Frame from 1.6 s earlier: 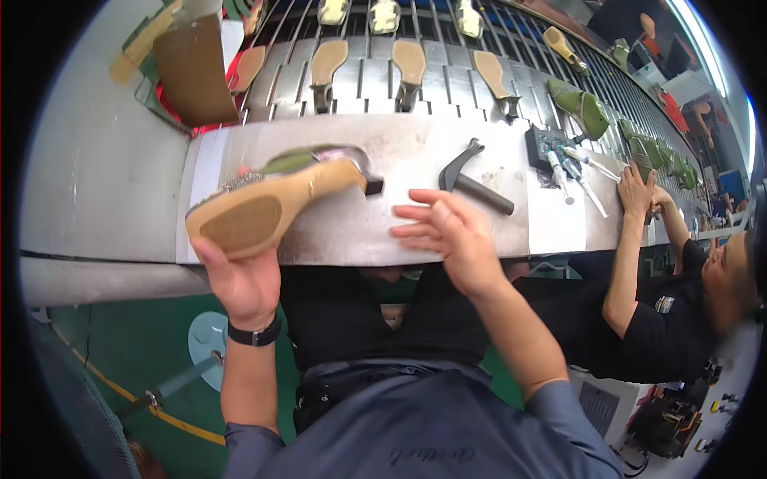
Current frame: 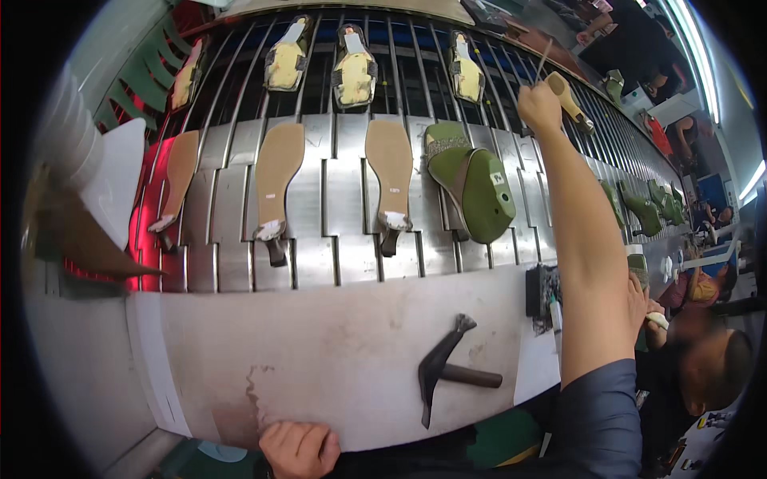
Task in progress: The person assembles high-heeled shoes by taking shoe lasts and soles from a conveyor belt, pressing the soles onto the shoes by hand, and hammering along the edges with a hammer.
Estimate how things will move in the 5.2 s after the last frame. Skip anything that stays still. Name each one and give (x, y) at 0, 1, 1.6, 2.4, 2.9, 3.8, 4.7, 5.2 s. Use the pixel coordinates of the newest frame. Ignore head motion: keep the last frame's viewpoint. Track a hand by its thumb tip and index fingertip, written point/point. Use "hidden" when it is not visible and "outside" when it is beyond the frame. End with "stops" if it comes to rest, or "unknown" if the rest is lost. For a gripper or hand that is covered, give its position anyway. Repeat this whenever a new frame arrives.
green shoe last with silver upper: (466, 69) (275, 309) (248, 304) (292, 305) (287, 308) (277, 261) (355, 296) (352, 306)
tan sole with heel: (542, 69) (332, 417) (365, 368) (316, 382) (323, 372) (382, 450) outside outside
left hand: (330, 431)/(324, 429) (368, 478)/(298, 474) (302, 458)/(294, 461) (299, 455)/(310, 453) (303, 459)/(306, 463) outside unknown
right hand: (517, 82)/(529, 87) (344, 396)/(308, 383) (367, 381)/(359, 373) (329, 392)/(329, 401) (366, 412)/(377, 380) (381, 467)/(369, 454) outside outside

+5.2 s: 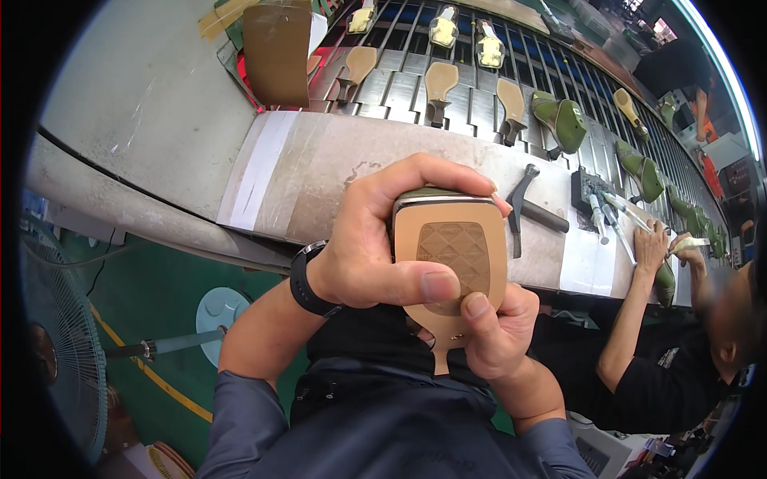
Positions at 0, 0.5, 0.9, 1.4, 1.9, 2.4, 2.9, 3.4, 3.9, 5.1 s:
green shoe last with silver upper: (441, 216) (450, 232) (443, 243) (447, 219) (455, 213) (428, 256) (390, 272) (382, 263) (377, 245) (461, 256)
tan sole with heel: (449, 275) (459, 285) (482, 273) (506, 216) (517, 206) (449, 301) (386, 324) (351, 301) (328, 274) (493, 249)
left hand: (446, 295)/(479, 179) (467, 227)/(490, 185) (473, 242)/(508, 175) (447, 83)/(509, 106) (483, 141)/(498, 100) (402, 262)/(446, 218) (380, 284)/(362, 258) (344, 229)/(314, 189) (300, 182)/(294, 177) (388, 202)/(417, 196)
right hand: (469, 288)/(434, 294) (475, 293)/(441, 300) (506, 284)/(462, 277) (530, 197)/(490, 198) (532, 187)/(497, 189) (467, 309)/(446, 310) (394, 345)/(405, 340) (374, 327)/(400, 329) (372, 305)/(401, 311) (574, 268)/(550, 249)

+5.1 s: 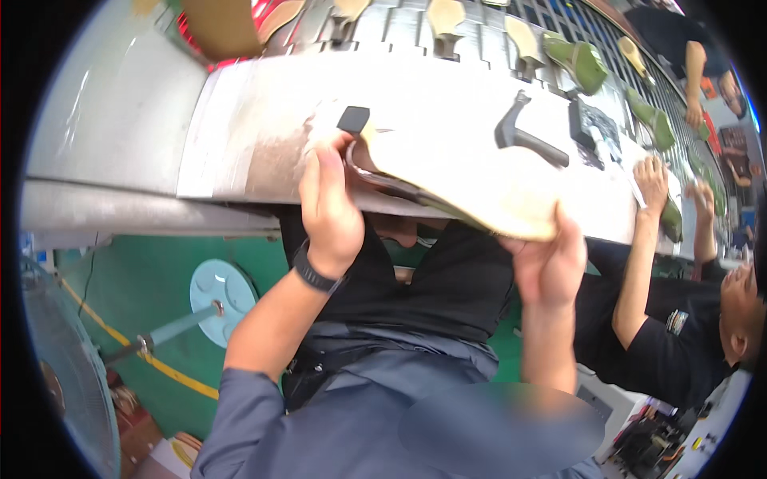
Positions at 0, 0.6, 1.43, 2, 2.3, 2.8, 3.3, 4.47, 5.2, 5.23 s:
green shoe last with silver upper: (413, 192) (410, 187) (404, 176) (399, 164) (416, 159) (422, 158) (421, 155) (390, 132) stops
tan sole with heel: (455, 182) (432, 212) (421, 201) (427, 172) (446, 170) (453, 165) (450, 166) (406, 160) stops
left hand: (319, 138)/(358, 127) (398, 93)/(439, 116) (361, 99)/(436, 120) (423, 38)/(447, 69) (434, 42)/(453, 67) (436, 37)/(456, 67) (435, 39)/(451, 65) (376, 204)/(339, 142) (375, 168)/(359, 139) (374, 168)/(359, 140)
right hand: (561, 205)/(530, 182) (442, 175)/(442, 143) (431, 169)/(432, 141) (426, 95)/(431, 74) (438, 109)/(457, 124) (427, 105)/(461, 129) (428, 122)/(470, 150) (428, 159)/(424, 92) (404, 160)/(419, 95) (404, 160)/(419, 95)

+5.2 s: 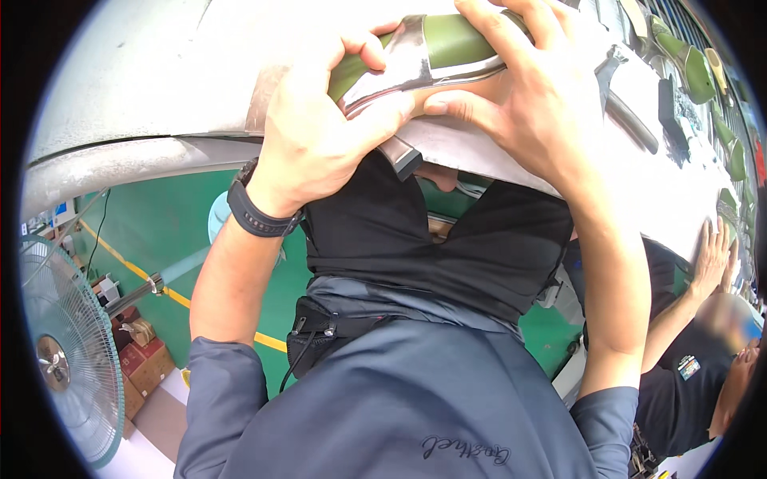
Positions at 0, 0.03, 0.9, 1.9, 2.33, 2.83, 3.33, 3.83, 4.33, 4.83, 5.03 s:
green shoe last with silver upper: (429, 54) (429, 53) (434, 47) (466, 52) (480, 54) (481, 57) (489, 63) (491, 67) (484, 65) (451, 57) (454, 66)
tan sole with heel: (449, 96) (449, 95) (451, 91) (490, 94) (505, 85) (510, 90) (521, 86) (520, 94) (510, 90) (466, 94) (467, 106)
dark cobbler's hammer: (620, 102) (620, 102) (620, 102) (620, 102) (643, 141) hidden (629, 96) hidden hidden (509, 66) (470, 40)
left hand: (402, 102)/(380, 59) (401, 102)/(380, 60) (414, 89)/(383, 61) (516, 72)/outside (508, 104)/(536, 1) (493, 102)/outside (488, 109)/(533, 3) (485, 116)/(524, 14) (483, 116)/(522, 6) (471, 47)/(489, 11) (474, 61)/(477, 33)
right hand: (448, 95)/(479, 6) (447, 96)/(479, 6) (457, 88)/(476, 5) (616, 109)/(630, 79) (594, 132)/(597, 97) (609, 58)/(604, 45) (526, 135)/(553, 90) (629, 29)/(612, 25) (557, 86)/(575, 49) (465, 151)/(494, 107) (480, 142)/(507, 100)

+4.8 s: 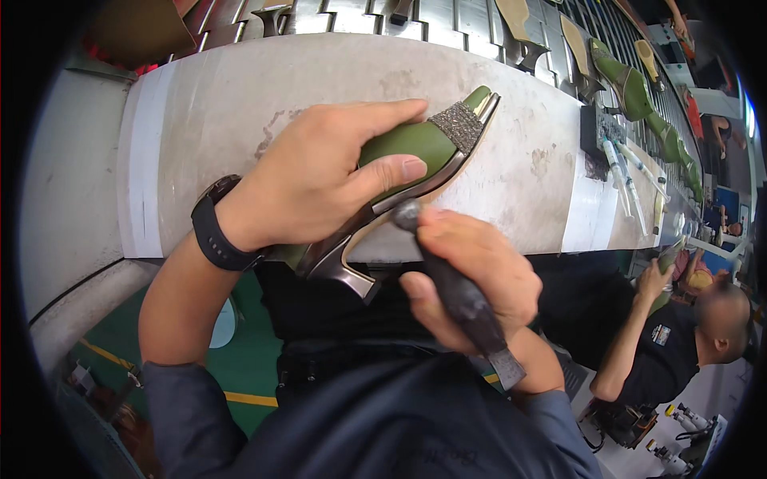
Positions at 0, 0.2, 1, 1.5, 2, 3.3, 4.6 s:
green shoe last with silver upper: (389, 168) (390, 169) (395, 174) (399, 178) (407, 170) (449, 125) (305, 187)
tan sole with heel: (407, 206) (408, 211) (424, 208) (424, 207) (435, 184) (499, 144) (357, 192)
dark cobbler's hammer: (461, 293) (447, 290) (479, 305) (471, 297) (613, 211) (610, 217) (481, 279)
left hand: (409, 159)/(422, 104) (411, 167)/(409, 123) (396, 160)/(384, 119) (397, 168)/(387, 127) (443, 176)/(415, 99) (498, 189)/outside (392, 248)/(341, 218)
right hand: (414, 266)/(436, 232) (425, 254)/(447, 221) (426, 276)/(441, 239) (424, 264)/(431, 227) (588, 182)/(587, 138) (543, 139)/(525, 120) (455, 244)/(437, 224)

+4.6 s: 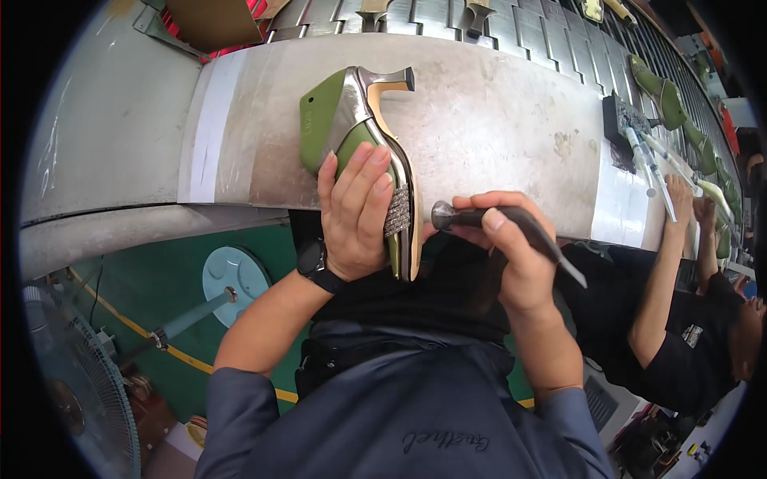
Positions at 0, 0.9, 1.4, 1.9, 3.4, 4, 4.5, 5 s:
green shoe last with silver upper: (357, 150) (353, 155) (354, 155) (353, 149) (363, 163) (360, 167) (358, 161) (344, 149)
dark cobbler's hammer: (509, 225) (487, 134) (473, 311) (488, 202) (424, 52) (425, 70) (414, 45) (508, 181)
left hand: (432, 220)/(386, 170) (419, 211)/(392, 180) (400, 194)/(394, 176) (431, 221)/(383, 174) (419, 224)/(407, 199) (416, 229)/(404, 203) (431, 228)/(391, 188) (430, 220)/(377, 167)
right hand: (489, 210)/(474, 195) (455, 125)/(443, 128) (428, 314)/(429, 277) (464, 209)/(459, 177) (394, 65)/(407, 85) (395, 74)/(408, 88) (380, 62)/(380, 74) (477, 192)/(475, 158)

